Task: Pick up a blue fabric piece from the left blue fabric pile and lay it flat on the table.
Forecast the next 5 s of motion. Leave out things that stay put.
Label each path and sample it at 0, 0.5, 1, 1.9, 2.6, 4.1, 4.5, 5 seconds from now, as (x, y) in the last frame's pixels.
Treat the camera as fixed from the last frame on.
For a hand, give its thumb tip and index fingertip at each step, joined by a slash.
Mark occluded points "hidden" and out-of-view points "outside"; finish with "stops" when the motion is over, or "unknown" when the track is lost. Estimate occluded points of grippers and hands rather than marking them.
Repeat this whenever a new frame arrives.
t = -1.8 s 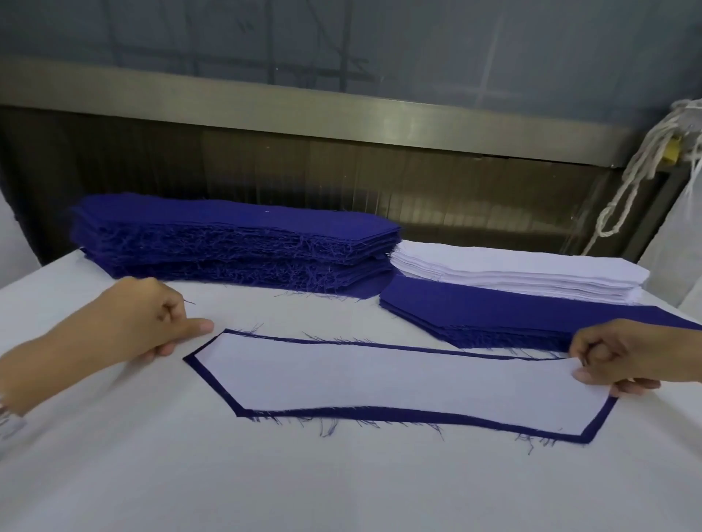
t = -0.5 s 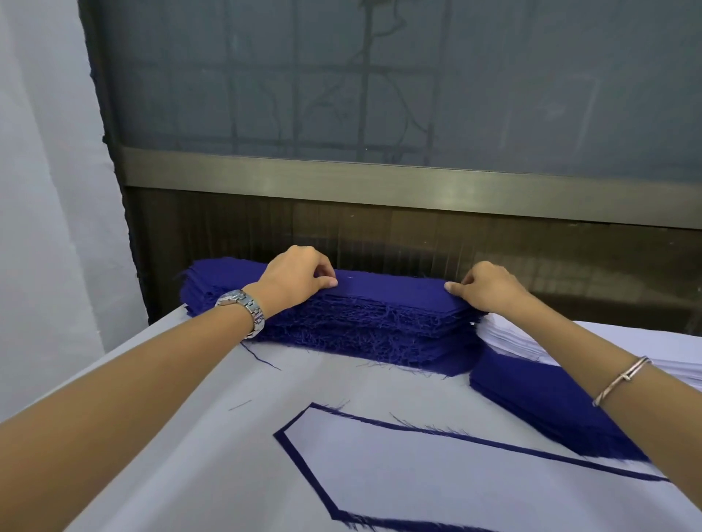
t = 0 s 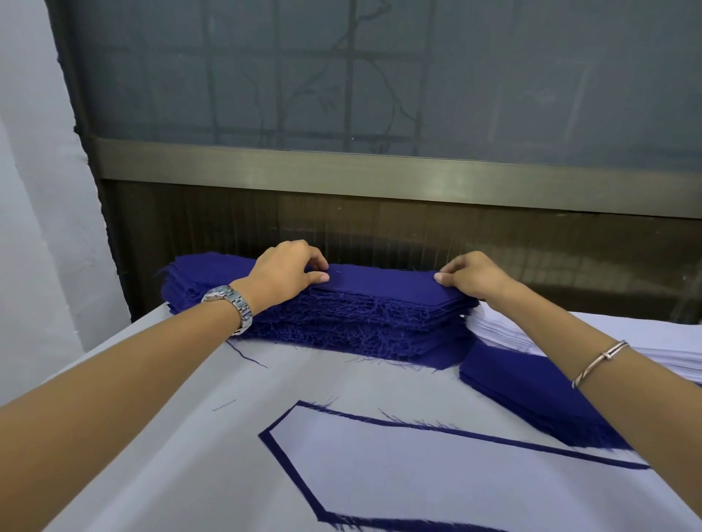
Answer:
blue fabric piece: (331, 279) (333, 279) (334, 274) (324, 276) (359, 260) (509, 490) stops
left hand: (326, 274)/(326, 263) (326, 276)/(327, 252) (327, 276)/(331, 241) (268, 260)/(276, 244) (216, 238)/(220, 234) (303, 431)/(306, 426) (305, 421)/(300, 433) (303, 426)/(257, 425)
right hand: (433, 275)/(436, 279) (442, 268)/(444, 258) (448, 257)/(449, 258) (453, 267)/(446, 262) (526, 233)/(526, 229) outside/(676, 471) outside/(687, 471) outside

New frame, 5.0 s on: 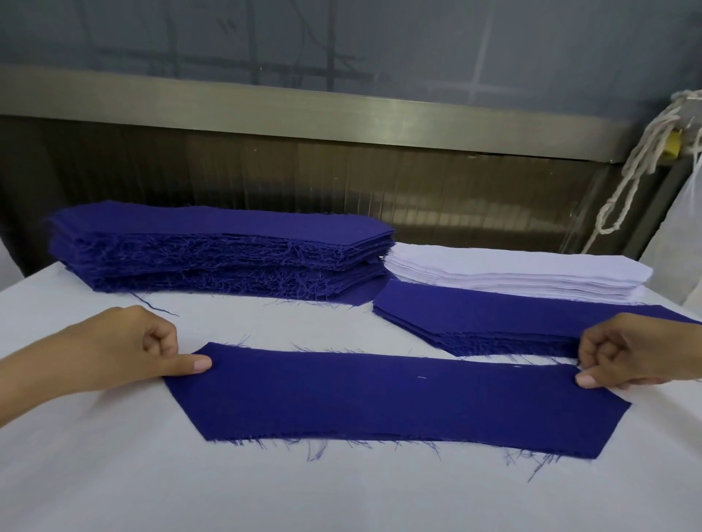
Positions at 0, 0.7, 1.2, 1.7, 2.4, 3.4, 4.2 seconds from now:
blue fabric piece: (399, 398) (400, 398) (400, 399) (418, 385) (548, 289) (542, 308) (538, 314)
left hand: (204, 362)/(165, 370) (227, 377)/(202, 362) (218, 347)/(218, 356) (209, 376)/(215, 384) (398, 269)/(389, 276) (402, 285)/(393, 292) (399, 270)/(374, 288)
right hand: (577, 382)/(586, 374) (568, 378)/(566, 376) (570, 382)/(553, 376) (597, 346)/(574, 344) (684, 280)/(701, 289) (690, 322)/outside (676, 309)/outside

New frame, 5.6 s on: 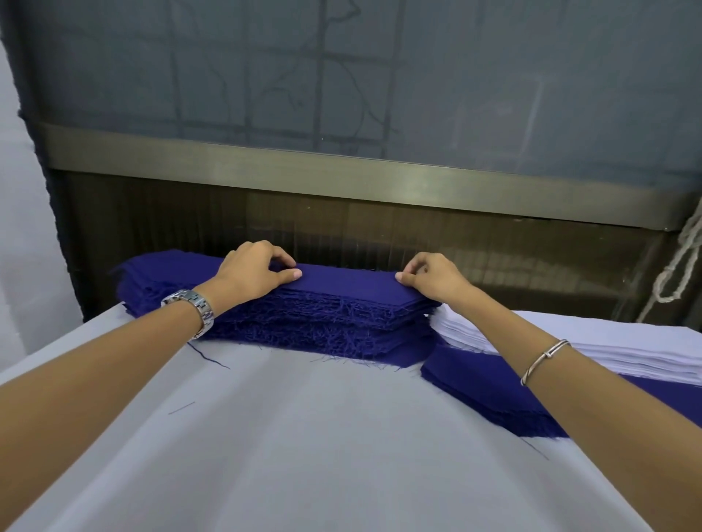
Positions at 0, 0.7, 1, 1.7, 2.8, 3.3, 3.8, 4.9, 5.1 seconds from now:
blue fabric piece: (296, 279) (299, 281) (301, 278) (308, 272) (293, 270) (291, 260) (286, 276) (418, 439) (435, 475)
left hand: (299, 271)/(294, 263) (301, 273)/(293, 261) (302, 273)/(294, 259) (302, 274)/(308, 247) (255, 261)/(255, 242) (166, 238)/(162, 230) (156, 226)/(146, 228) (240, 393)/(240, 399) (249, 419)/(251, 424)
right hand: (395, 273)/(402, 276) (399, 273)/(407, 269) (405, 266)/(408, 260) (410, 263)/(422, 270) (403, 283)/(404, 282) (425, 264)/(418, 261) (441, 276)/(441, 281) (633, 445)/(652, 453) (671, 486)/(678, 483)

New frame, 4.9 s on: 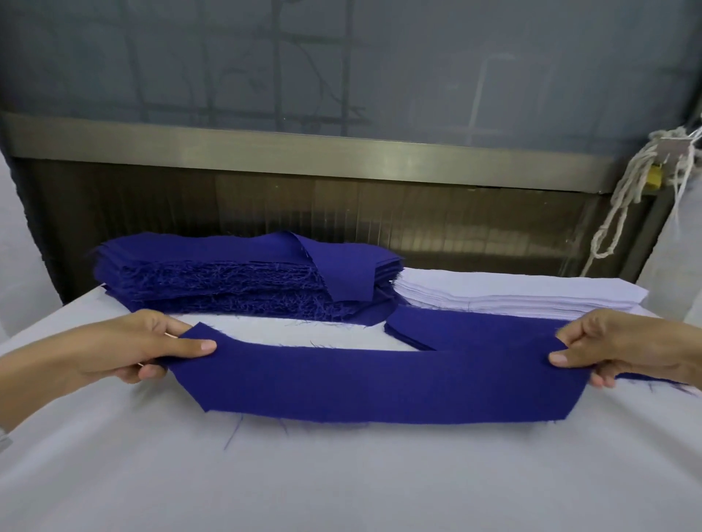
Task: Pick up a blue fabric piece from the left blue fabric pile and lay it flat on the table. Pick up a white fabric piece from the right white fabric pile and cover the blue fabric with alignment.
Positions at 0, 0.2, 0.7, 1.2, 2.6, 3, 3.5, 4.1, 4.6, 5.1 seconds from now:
blue fabric piece: (382, 385) (398, 413) (417, 435) (418, 436) (412, 446) stops
white fabric piece: (519, 286) (519, 286) (519, 286) (519, 286) (519, 286) (513, 277) (515, 276) (519, 269) (483, 286) (425, 398)
left hand: (217, 350)/(219, 359) (226, 371)/(230, 379) (243, 397)/(197, 409) (242, 390)/(200, 402) (410, 266)/(412, 277) (426, 273)/(419, 273) (423, 275)/(421, 262) (426, 237)/(420, 234) (354, 254)/(353, 264) (267, 382)/(251, 398)
right hand: (553, 370)/(572, 378) (582, 399)/(594, 401) (593, 416)/(625, 405) (596, 420)/(626, 408) (618, 280)/(631, 293) (613, 279)/(622, 297) (629, 285)/(629, 277) (645, 278)/(649, 276) (622, 286)/(617, 289) (602, 380)/(610, 387)

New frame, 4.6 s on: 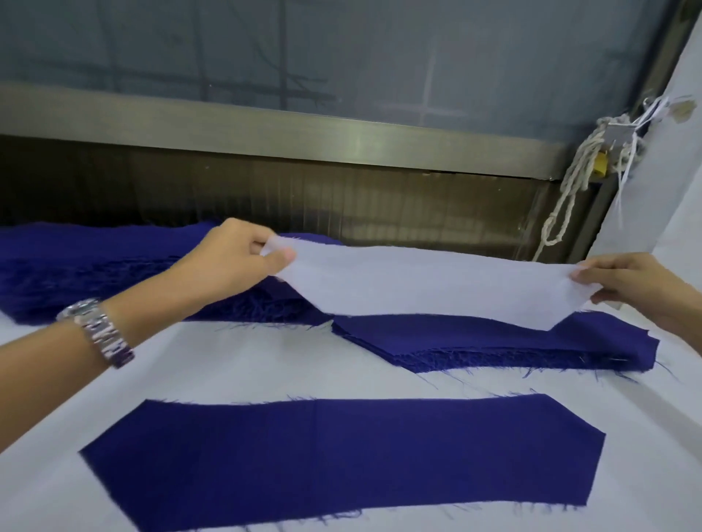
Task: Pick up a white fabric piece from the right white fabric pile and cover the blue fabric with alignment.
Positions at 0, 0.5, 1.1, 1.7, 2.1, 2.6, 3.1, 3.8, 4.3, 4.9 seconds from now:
white fabric piece: (433, 282) (369, 414) (365, 450) (366, 435) (367, 433) (356, 432) stops
left hand: (294, 247)/(293, 258) (177, 408)/(165, 423) (171, 425)/(149, 443) (178, 424)/(149, 416) (187, 411)/(122, 420) (190, 334)/(167, 343) (380, 257)/(383, 253) (387, 264)/(375, 262) (387, 266)/(372, 259) (385, 267)/(377, 247)
right hand: (571, 275)/(567, 277) (553, 373)/(560, 379) (545, 405)/(558, 408) (543, 399)/(550, 399) (546, 402)/(561, 398) (557, 310)/(577, 337) (589, 267)/(579, 267) (565, 268)/(574, 282) (573, 268)/(583, 252) (587, 263)/(591, 261)

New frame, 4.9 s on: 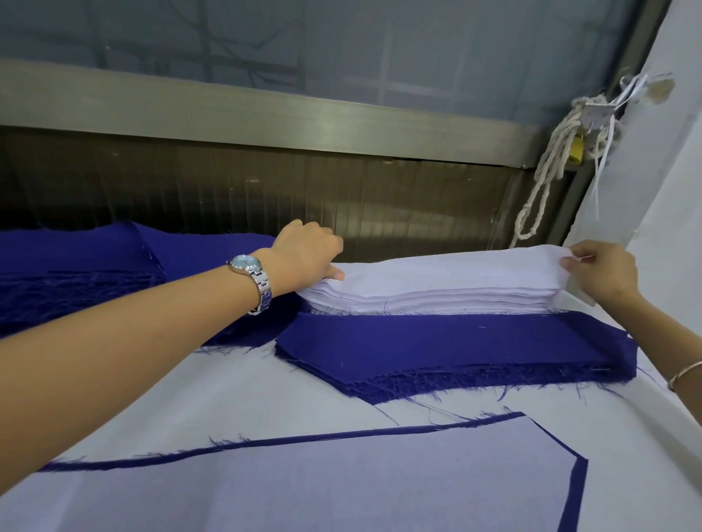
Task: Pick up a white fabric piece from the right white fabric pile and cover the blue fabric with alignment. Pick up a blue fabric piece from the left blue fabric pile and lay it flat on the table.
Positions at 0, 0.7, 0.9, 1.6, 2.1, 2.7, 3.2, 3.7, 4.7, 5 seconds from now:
white fabric piece: (437, 272) (448, 263) (454, 234) (316, 397) (306, 497) (314, 490) (314, 489) (314, 486) (306, 493) (306, 493)
left hand: (344, 270)/(336, 247) (354, 231)/(347, 229) (341, 207)/(335, 211) (21, 428)/(47, 440) outside outside (34, 515)/outside (17, 489)/outside (97, 261)/(150, 223) (113, 248)/(183, 218)
right hand: (563, 258)/(566, 256) (584, 252)/(594, 271) (599, 231)/(604, 245) (544, 340)/(554, 342) (546, 419)/(576, 411) (539, 427)/(546, 415) (529, 429)/(526, 419) (547, 433)/(549, 396) (229, 294)/(213, 287) (227, 278)/(222, 289)

